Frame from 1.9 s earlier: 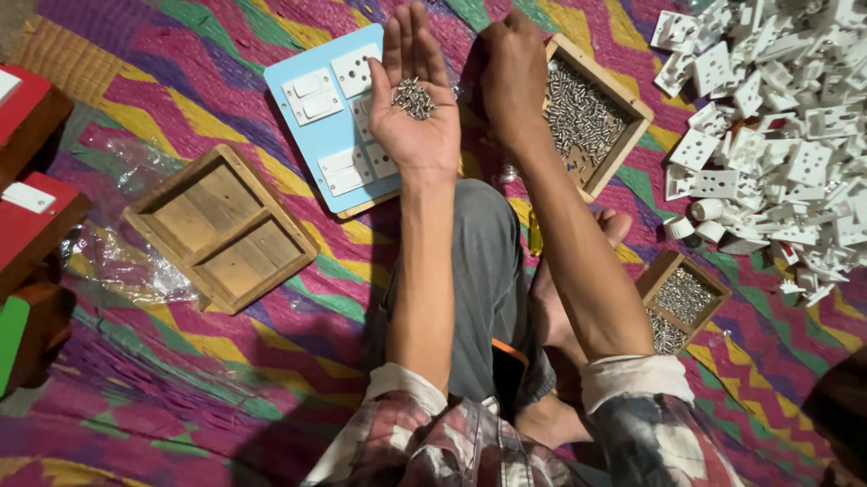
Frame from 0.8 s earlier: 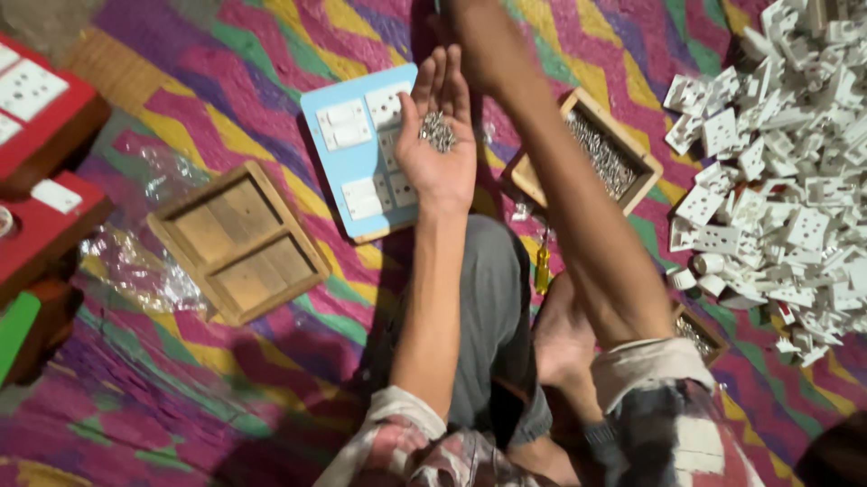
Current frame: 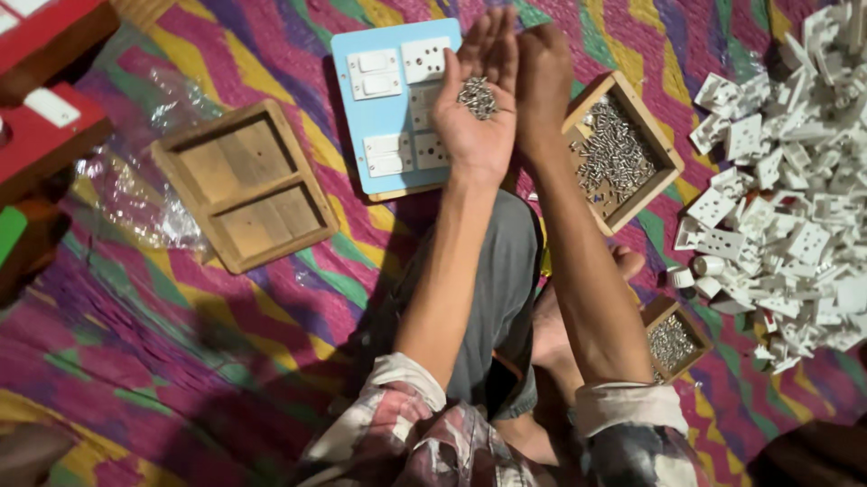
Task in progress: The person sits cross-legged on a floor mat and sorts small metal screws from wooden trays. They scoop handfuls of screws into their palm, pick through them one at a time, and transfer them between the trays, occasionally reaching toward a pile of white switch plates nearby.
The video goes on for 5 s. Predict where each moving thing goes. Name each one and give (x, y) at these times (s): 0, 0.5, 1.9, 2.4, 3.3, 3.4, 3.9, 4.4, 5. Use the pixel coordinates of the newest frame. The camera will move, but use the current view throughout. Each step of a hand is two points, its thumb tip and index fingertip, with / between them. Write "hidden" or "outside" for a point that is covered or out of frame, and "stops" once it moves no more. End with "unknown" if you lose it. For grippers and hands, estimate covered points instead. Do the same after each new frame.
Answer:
handful of small metal screws: (475, 97) (476, 95) (472, 94) (449, 99) (440, 93) (440, 89) (467, 89) (490, 92) (537, 311)
left hand: (443, 46)/(485, 21) (446, 39)/(484, 17) (454, 52)/(487, 18) (433, 46)/(449, 18) (433, 47)/(452, 34) (426, 43)/(445, 21) (450, 35)/(475, 17) (475, 30)/(510, 18) (552, 283)/(582, 299)
right hand: (514, 46)/(517, 43) (498, 33)/(518, 34) outside outside (475, 62)/(481, 43) (495, 63)/(503, 47) (499, 37)/(527, 21) (557, 48)/(567, 64) (562, 401)/(581, 419)

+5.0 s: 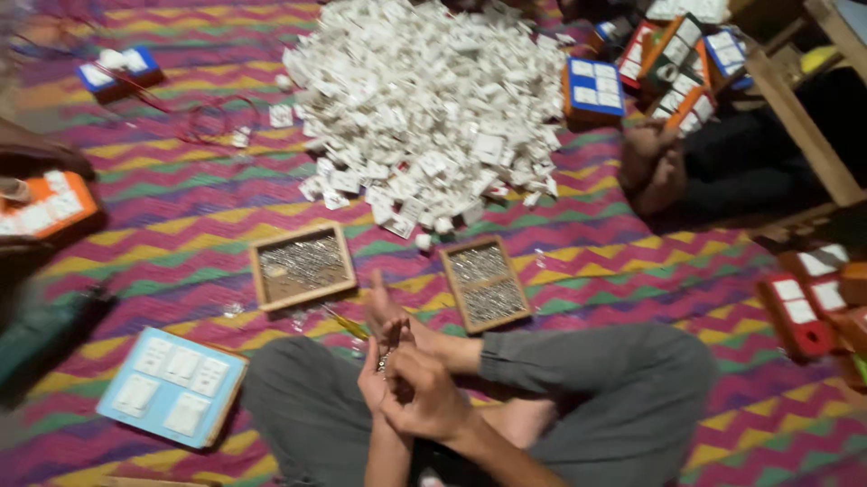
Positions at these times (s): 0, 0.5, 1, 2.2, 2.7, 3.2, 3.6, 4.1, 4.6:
handful of small metal screws: (383, 363) (441, 372) (455, 369) hidden hidden hidden hidden hidden hidden
left hand: (370, 341)/(389, 325) (430, 344)/(450, 338) (446, 339)/(458, 342) (462, 353)/(465, 389) (451, 381)/(454, 421) (454, 384)/(454, 422) (446, 346)/(445, 378) (443, 344)/(444, 371) (444, 340)/(443, 368)
right hand: (387, 390)/(400, 383) (463, 382)/(472, 374) (486, 369)/(498, 368) (470, 339)/(465, 345) (435, 395)/(437, 396) (457, 418)/(460, 417) (447, 402)/(450, 399) (454, 393)/(457, 388) (441, 403)/(445, 393)

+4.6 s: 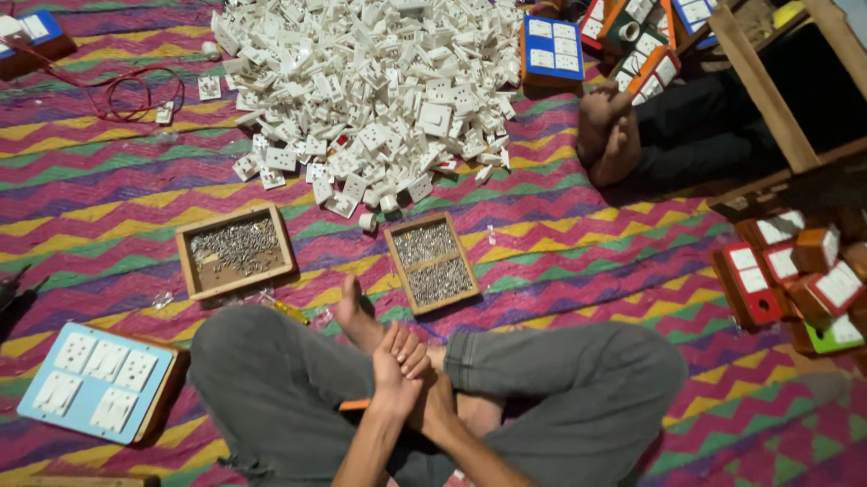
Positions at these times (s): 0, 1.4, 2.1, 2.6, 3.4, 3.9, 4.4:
handful of small metal screws: hidden hidden hidden (393, 262) (413, 261) stops
left hand: (395, 323)/(394, 352) (292, 343)/(294, 385) (396, 256)/(391, 279) (391, 230)/(392, 252) (410, 227)/(431, 229) (409, 234)/(423, 239) (405, 234)/(436, 230)
right hand: (397, 385)/(401, 375) outside (405, 409)/(394, 423) (546, 294)/(548, 279) (422, 260)/(404, 234) (433, 232)/(416, 221) (423, 257)/(417, 243)

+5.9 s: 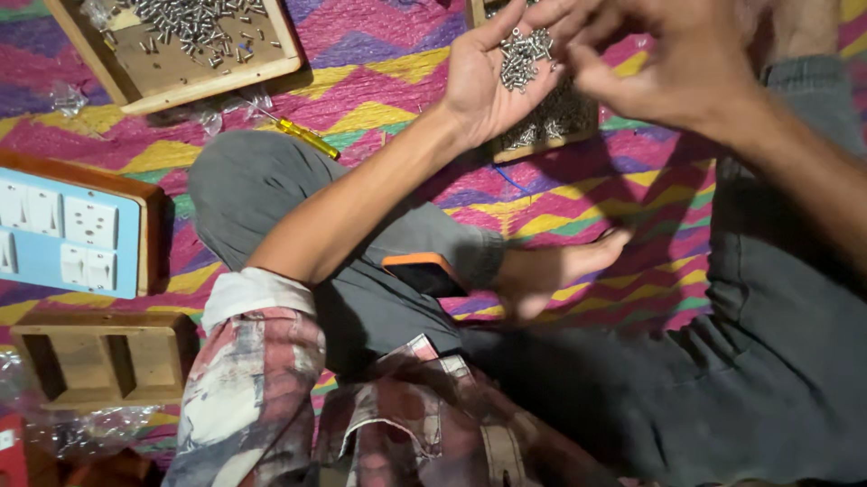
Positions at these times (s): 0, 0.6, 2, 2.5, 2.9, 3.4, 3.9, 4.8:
handful of small metal screws: (523, 57) outside outside outside outside outside outside outside
right hand: (579, 53)/(586, 42) outside (446, 5)/outside outside outside outside outside (440, 7)/outside

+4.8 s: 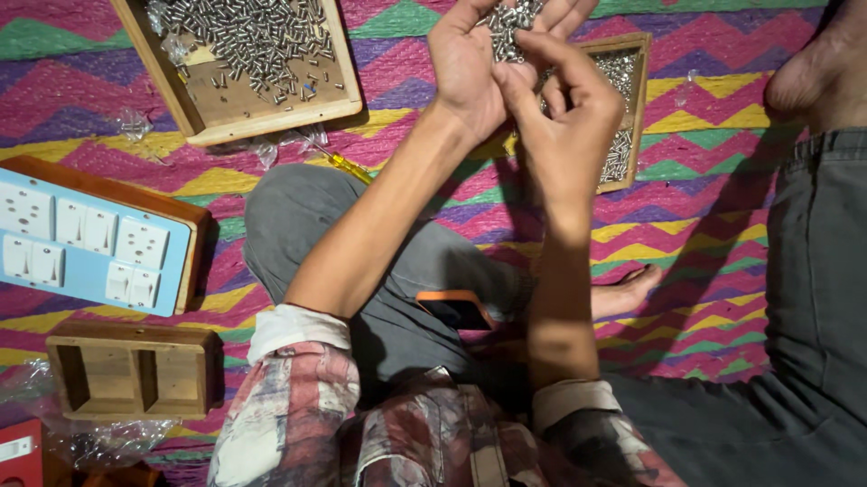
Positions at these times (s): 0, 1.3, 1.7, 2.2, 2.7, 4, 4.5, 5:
handful of small metal screws: (511, 27) (498, 3) outside (516, 14) (541, 43) (546, 46) (539, 43) (545, 20)
left hand: outside outside outside outside outside outside/(292, 11) outside outside
right hand: (509, 71)/(527, 42) (536, 29)/(530, 25) (610, 47)/(581, 54) (583, 54)/(580, 34) (595, 11)/outside outside outside (629, 83)/(579, 70)

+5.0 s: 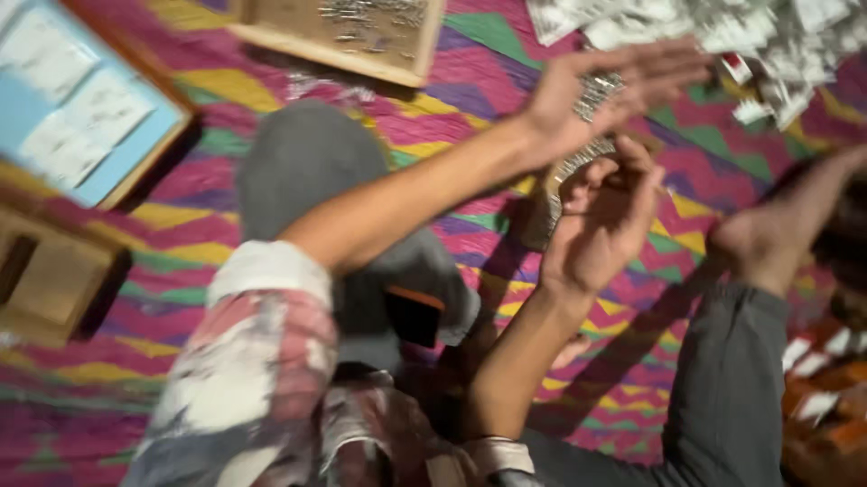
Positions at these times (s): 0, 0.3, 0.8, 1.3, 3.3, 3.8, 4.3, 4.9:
handful of small metal screws: (596, 93) (582, 111) (581, 109) (569, 111) hidden hidden (576, 105) (566, 101)
left hand: (623, 49)/(692, 35) (605, 59)/(659, 78) (584, 48)/(648, 93) (579, 46)/(637, 80) unknown
right hand: (651, 171)/(617, 143) (613, 147)/(626, 127) (570, 122)/(590, 109) (642, 163)/(641, 145) (609, 117)/(626, 125) (606, 108)/(619, 127) (676, 158)/(659, 146) (603, 94)/(623, 88)

